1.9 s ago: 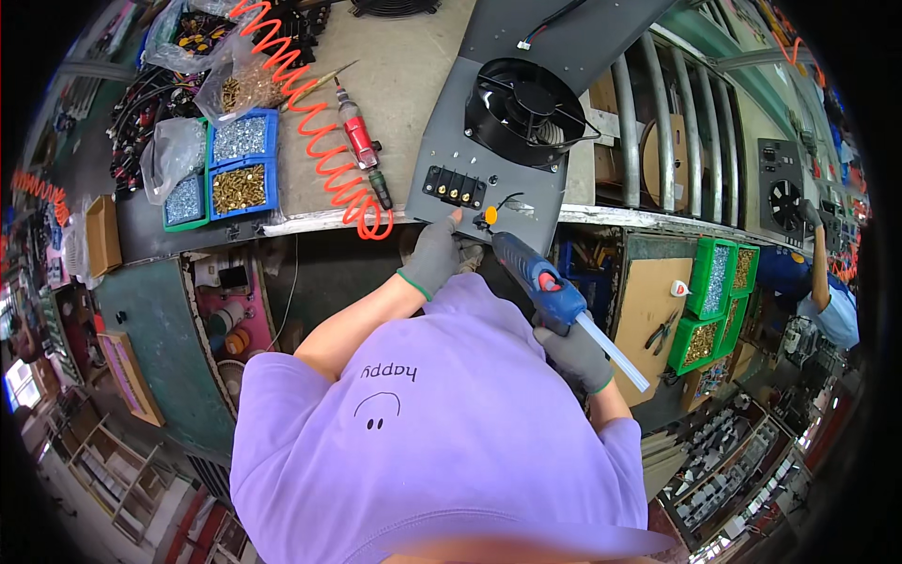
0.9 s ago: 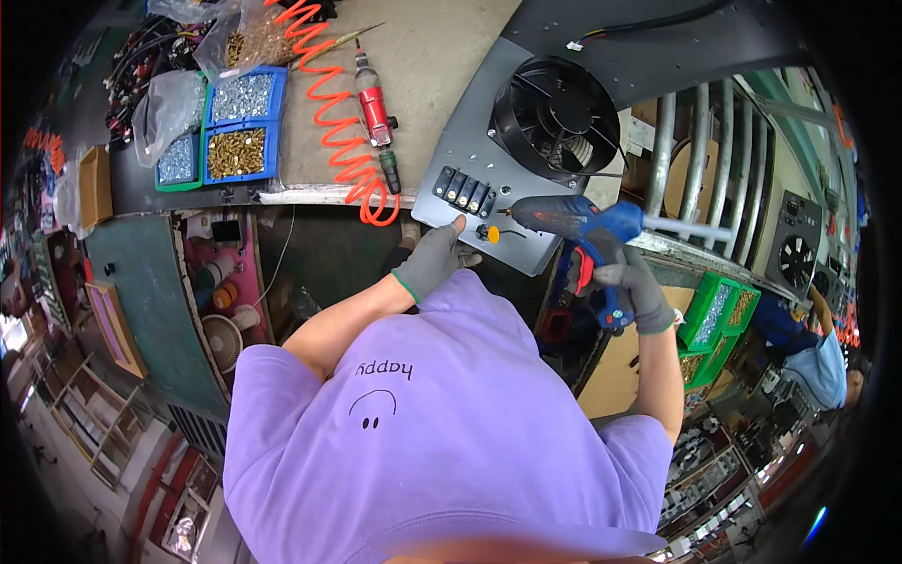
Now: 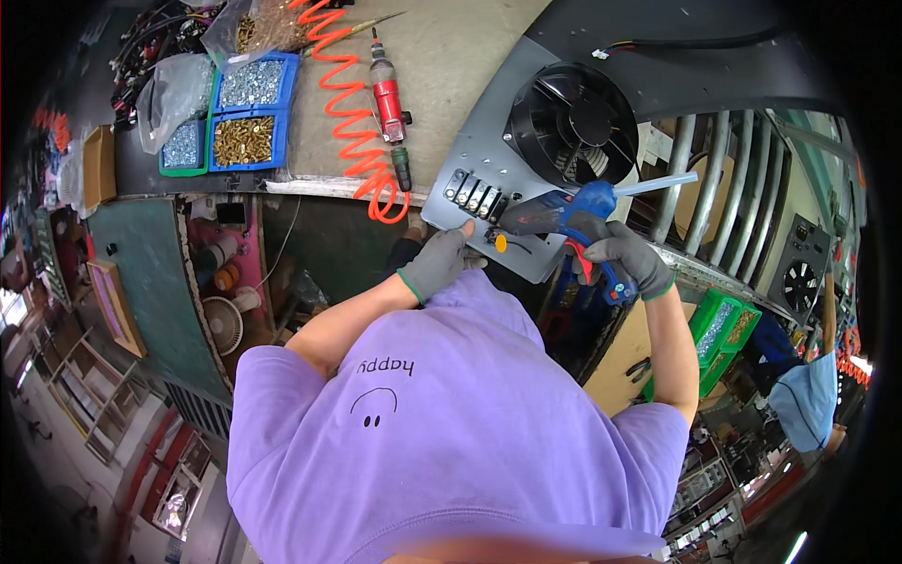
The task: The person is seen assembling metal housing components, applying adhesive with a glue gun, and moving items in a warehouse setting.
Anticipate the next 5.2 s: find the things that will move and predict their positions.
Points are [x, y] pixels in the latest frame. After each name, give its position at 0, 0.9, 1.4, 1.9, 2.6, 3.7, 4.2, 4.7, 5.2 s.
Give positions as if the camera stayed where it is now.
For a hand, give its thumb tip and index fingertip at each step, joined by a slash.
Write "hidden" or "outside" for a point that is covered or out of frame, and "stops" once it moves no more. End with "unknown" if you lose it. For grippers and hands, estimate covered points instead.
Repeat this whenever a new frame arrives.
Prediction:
blue hot glue gun: [578, 226] [573, 324] [563, 329] [558, 337] [481, 321] [474, 320] [623, 380] stops
gray metal housing with black fan: [561, 134] [568, 133] [570, 135] [573, 133] [567, 137] [570, 138] [573, 127] [555, 164] [652, 210]
left hand: [470, 220]/[482, 224] [463, 209]/[479, 216] [465, 208]/[479, 214] [466, 206]/[479, 211] [470, 216]/[501, 235] [474, 216]/[499, 238] [451, 217]/[456, 210] [318, 192]/[277, 166] [567, 135]/[570, 55]
right hand: [590, 252]/[570, 240] [536, 333]/[536, 314] [524, 342]/[531, 314] [517, 348]/[530, 311] [470, 347]/[504, 312] [451, 347]/[486, 320] [596, 363]/[603, 351] [600, 376]/[598, 371] [623, 380]/[628, 378]

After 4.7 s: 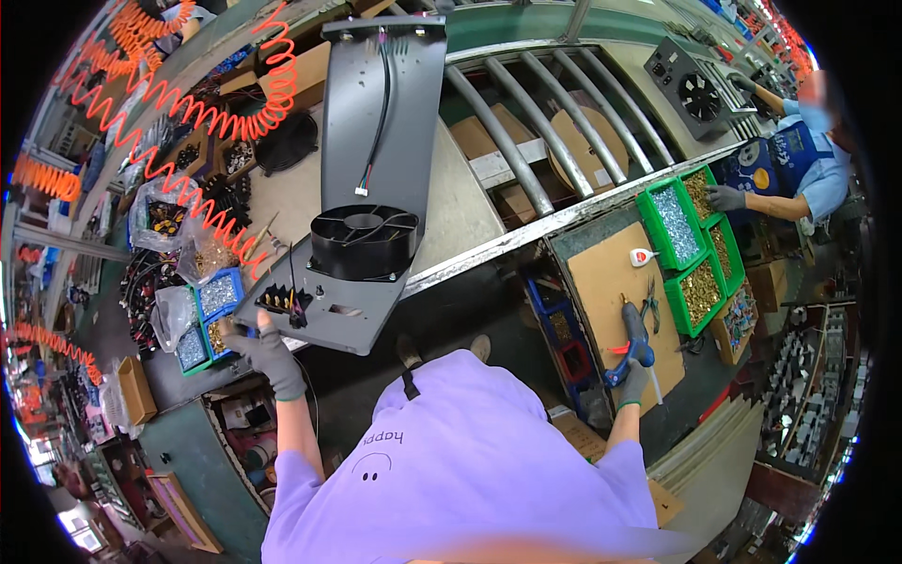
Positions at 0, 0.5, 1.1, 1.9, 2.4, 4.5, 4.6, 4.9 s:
gray metal housing with black fan: [364, 226] [369, 187] [370, 181] [380, 180] stops
large gray-beige board: hidden hidden [706, 488] [706, 488] [704, 497] [747, 430] [751, 418] [721, 291]
left hand: [250, 315]/[228, 312] [312, 203]/[278, 175] [304, 204]/[273, 180] [622, 303]/[626, 290] [671, 436]/[678, 440] [785, 379]/[783, 381] [780, 365]/[780, 365] [641, 212]/[668, 215]
right hand: [629, 358]/[626, 358] [651, 342]/[656, 337] [686, 386]/[695, 383] [670, 499]/[661, 504] [661, 487]/[644, 495] outside/[715, 555] [723, 561]/[726, 547] [807, 422]/[809, 406]

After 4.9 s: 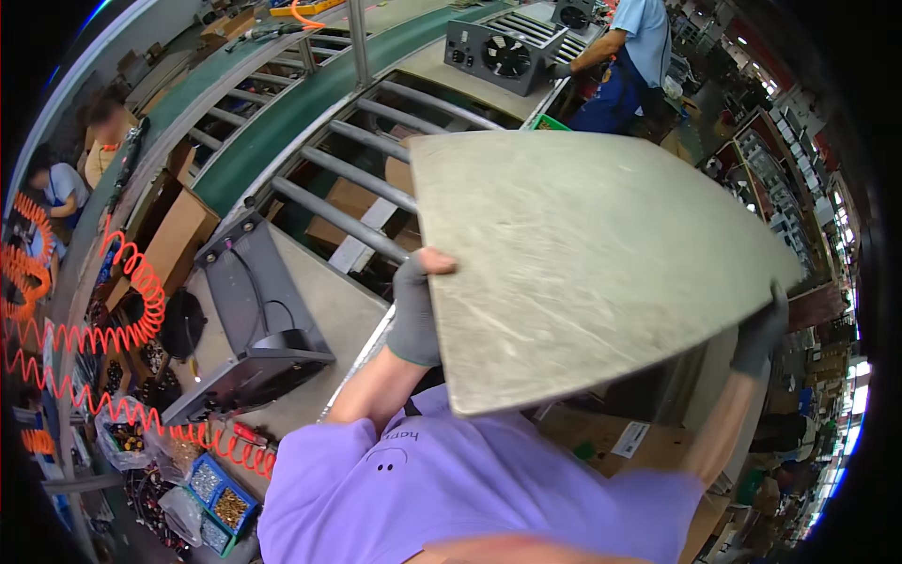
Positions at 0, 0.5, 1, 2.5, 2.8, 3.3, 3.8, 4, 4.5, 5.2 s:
gray metal housing with black fan: [257, 336] [257, 336] [257, 336] [273, 251] [322, 178] [340, 162] [323, 192] [307, 244] hidden hidden
large gray-beige board: [592, 254] [397, 173] [378, 164] [357, 194] [357, 194] [357, 194] [357, 194] [357, 194] hidden hidden
left hand: [444, 263]/[488, 231] [326, 249]/[347, 229] [284, 368]/[287, 354] [262, 299]/[226, 297] [310, 206]/[276, 190] [324, 152]/[310, 128] [313, 182]/[283, 158] [282, 362]/[270, 358] [357, 551]/[360, 548] outside
right hand: [775, 281]/[768, 261] [561, 135]/[552, 126] [475, 157]/[474, 162] [414, 264]/[410, 233] [413, 288]/[406, 257] [421, 298]/[412, 268] [425, 284]/[412, 252] [405, 289]/[406, 272] [309, 490]/[302, 467] outside

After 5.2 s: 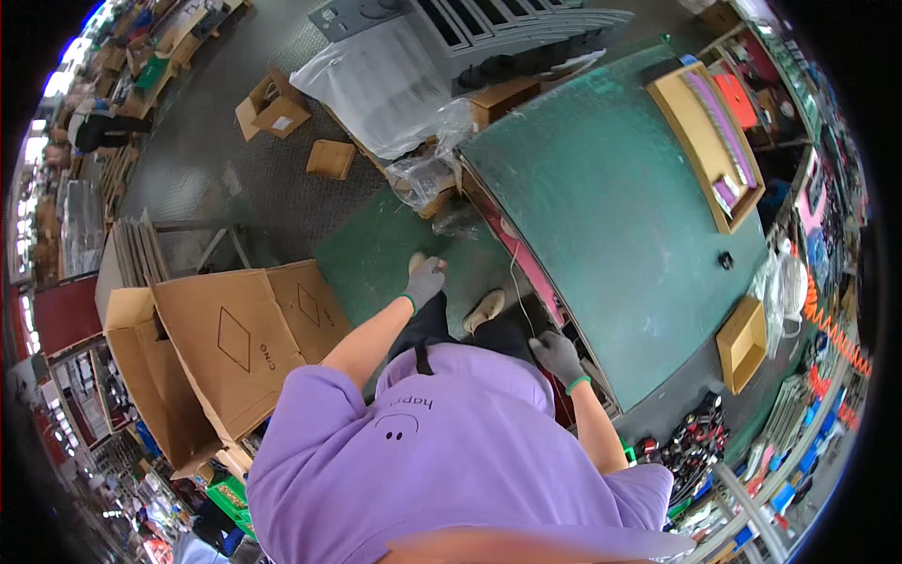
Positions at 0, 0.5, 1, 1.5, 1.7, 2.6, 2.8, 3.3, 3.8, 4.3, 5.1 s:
clear plastic bag: [457, 219] [457, 219] [454, 236] [434, 201] [430, 162] [428, 182] [428, 182] [426, 179] [459, 160] hidden hidden
crumpled clear plastic bag: [427, 166] [427, 166] [427, 166] [427, 166] [485, 130] hidden hidden hidden hidden hidden hidden
left hand: [437, 272]/[439, 265] [408, 242]/[396, 227] [408, 239]/[397, 231] [448, 156]/[427, 127] [466, 145]/[467, 122] [394, 177]/[383, 163] [406, 172]/[391, 167] [425, 188]/[429, 187] [415, 202]/[417, 200] [421, 254]/[422, 253] [400, 222]/[403, 217]
right hand: [532, 340]/[539, 344] [444, 264]/[463, 252] [453, 237]/[473, 230] [449, 225]/[453, 222] [452, 178]/[458, 182] [436, 202]/[443, 198] [427, 215]/[435, 202] [425, 200]/[444, 175] [472, 162]/[489, 157] [496, 158]/[503, 155] [436, 197]/[444, 201]

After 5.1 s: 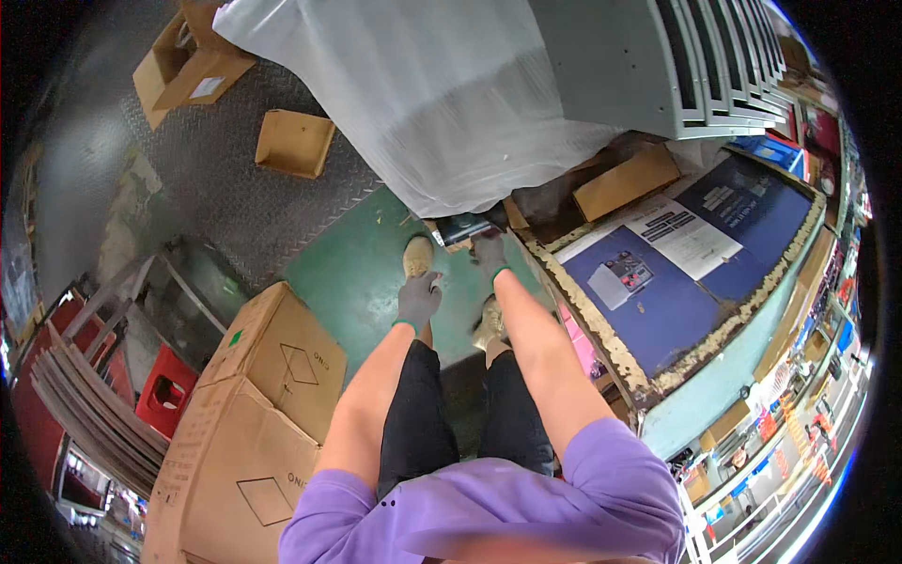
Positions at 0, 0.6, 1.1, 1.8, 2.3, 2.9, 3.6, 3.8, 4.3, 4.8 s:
teal heat gun with cord: [462, 227] [469, 232] [478, 285] [334, 378] [415, 528] outside outside outside outside outside
left hand: [435, 289]/[434, 274] [451, 234]/[455, 208] [436, 266]/[439, 253] [346, 374]/[339, 361] [406, 500]/[417, 480] [453, 546]/[455, 527] [454, 549]/[450, 535] [447, 562]/[451, 549] [433, 540]/[429, 532] [432, 534]/[425, 522]
right hand: [473, 227]/[480, 227] [470, 221]/[457, 216] [482, 267]/[463, 274] [454, 404]/[460, 382] [457, 443]/[450, 433] [421, 491]/[410, 478] [408, 519]/[404, 511] [432, 518]/[426, 510] [443, 536]/[440, 530] [456, 551]/[449, 540]

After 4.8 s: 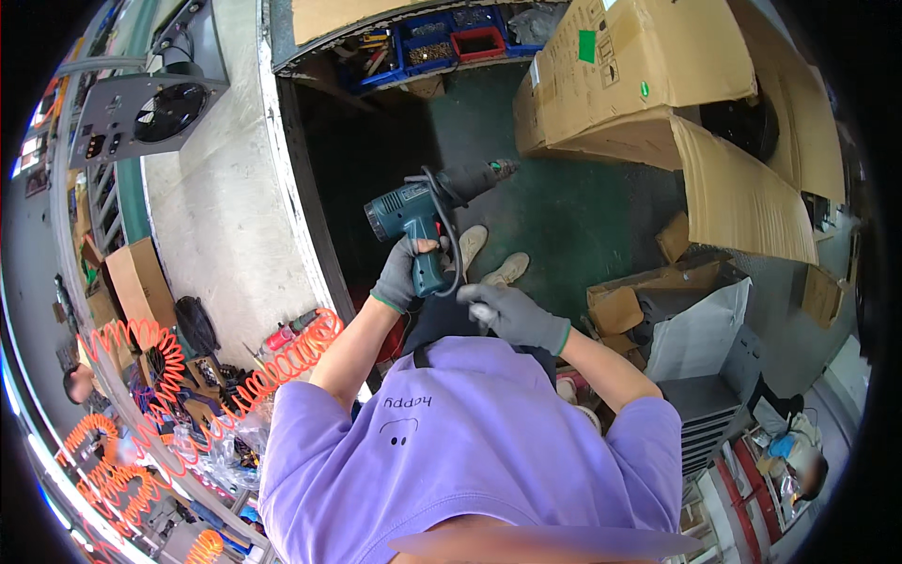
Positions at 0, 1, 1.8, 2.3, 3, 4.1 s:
teal heat gun with cord: [423, 206] [499, 207] [517, 211] [495, 122] hidden hidden
left hand: [431, 241]/[447, 229] [516, 249]/[519, 236] [519, 234]/[528, 237] [496, 159]/[480, 130] [492, 35]/[487, 23] [578, 267]/[573, 263]
right hand: [475, 314]/[464, 290] [569, 264]/[567, 248] [561, 280]/[565, 257] [568, 290]/[566, 282] [528, 280]/[526, 276] [584, 344]/[587, 346]

